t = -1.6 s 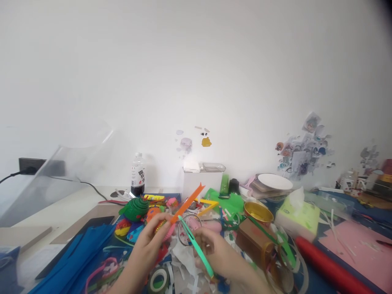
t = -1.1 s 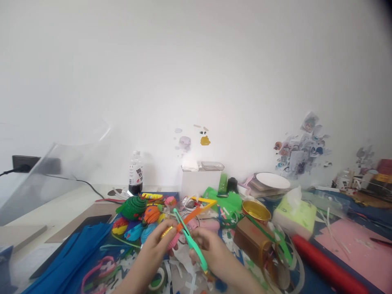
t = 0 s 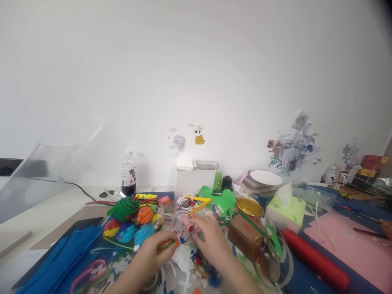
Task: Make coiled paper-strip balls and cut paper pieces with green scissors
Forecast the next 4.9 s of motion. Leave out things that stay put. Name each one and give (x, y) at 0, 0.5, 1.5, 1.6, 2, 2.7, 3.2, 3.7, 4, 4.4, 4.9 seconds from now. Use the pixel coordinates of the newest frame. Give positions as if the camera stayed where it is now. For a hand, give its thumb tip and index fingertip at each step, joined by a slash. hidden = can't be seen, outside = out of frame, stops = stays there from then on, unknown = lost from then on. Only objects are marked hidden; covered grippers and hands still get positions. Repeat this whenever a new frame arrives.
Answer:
red, green and orange coiled paper ball: (167, 245) (173, 258) (175, 259) (173, 256) (171, 256) (172, 256) (172, 262) (175, 264) (174, 262) (172, 248) (171, 247)
thin white tape roll: (183, 228) (189, 228) (183, 224) (182, 222) (179, 225) (177, 232) (178, 233) (172, 230) (174, 228) (179, 230) (177, 241)
left hand: (177, 243)/(179, 246) (178, 262)/(185, 264) (180, 256)/(186, 258) (179, 253)/(185, 256) (179, 252)/(184, 255) (176, 260)/(185, 259) (176, 263)/(183, 265) (176, 259)/(184, 258) (177, 256)/(187, 249) (178, 247)/(182, 233) (174, 245)/(182, 233)
right hand: (199, 235)/(189, 223) (192, 223)/(191, 220) (197, 223)/(196, 229) (198, 225)/(196, 230) (197, 229)/(188, 218) (190, 245)/(185, 254) (190, 245)/(190, 247) (192, 246)/(193, 248) (195, 231)/(199, 237) (188, 231)/(194, 223) (171, 253)/(184, 226)

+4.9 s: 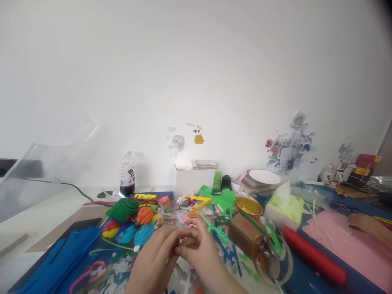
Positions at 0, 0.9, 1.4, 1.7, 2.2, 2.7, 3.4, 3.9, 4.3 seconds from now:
red, green and orange coiled paper ball: (172, 246) (171, 243) (178, 245) (168, 234) stops
thin white tape roll: (180, 241) (176, 265) (178, 266) (175, 264) (174, 265) (174, 267) (176, 266) (175, 263) (176, 267)
left hand: (175, 245)/(183, 232) (180, 246)/(176, 227) (182, 250)/(186, 230) (173, 237)/(176, 222) (167, 234)/(169, 220) (163, 244)/(175, 239) (165, 245)/(179, 238) (160, 240)/(175, 235) (162, 244)/(176, 238)
right hand: (172, 253)/(185, 225) (188, 243)/(189, 222) (191, 237)/(193, 218) (190, 241)/(193, 220) (183, 236)/(184, 237) (183, 234)/(186, 239) (184, 234)/(187, 239) (191, 229)/(190, 227) (186, 234)/(186, 237)

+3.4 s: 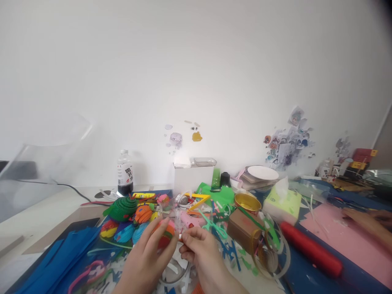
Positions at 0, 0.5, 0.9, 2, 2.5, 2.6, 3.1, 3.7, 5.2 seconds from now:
right hand: (182, 232)/(185, 237) (188, 227)/(188, 225) (184, 232)/(184, 236) (181, 233)/(185, 237) (183, 237)/(182, 235) (183, 235)/(184, 235) (183, 236)/(187, 238) (182, 234)/(187, 239) (183, 234)/(182, 232)

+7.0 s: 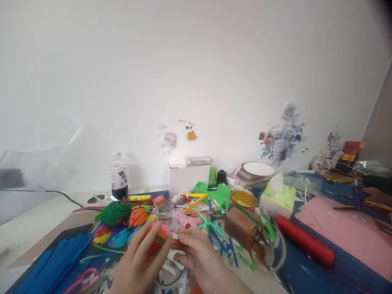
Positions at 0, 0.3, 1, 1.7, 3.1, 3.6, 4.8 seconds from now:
right hand: (179, 236)/(180, 236) (178, 237)/(182, 240) (174, 240)/(179, 241) (173, 242)/(181, 238) (186, 236)/(181, 241) (175, 236)/(177, 239) (188, 221)/(185, 221)

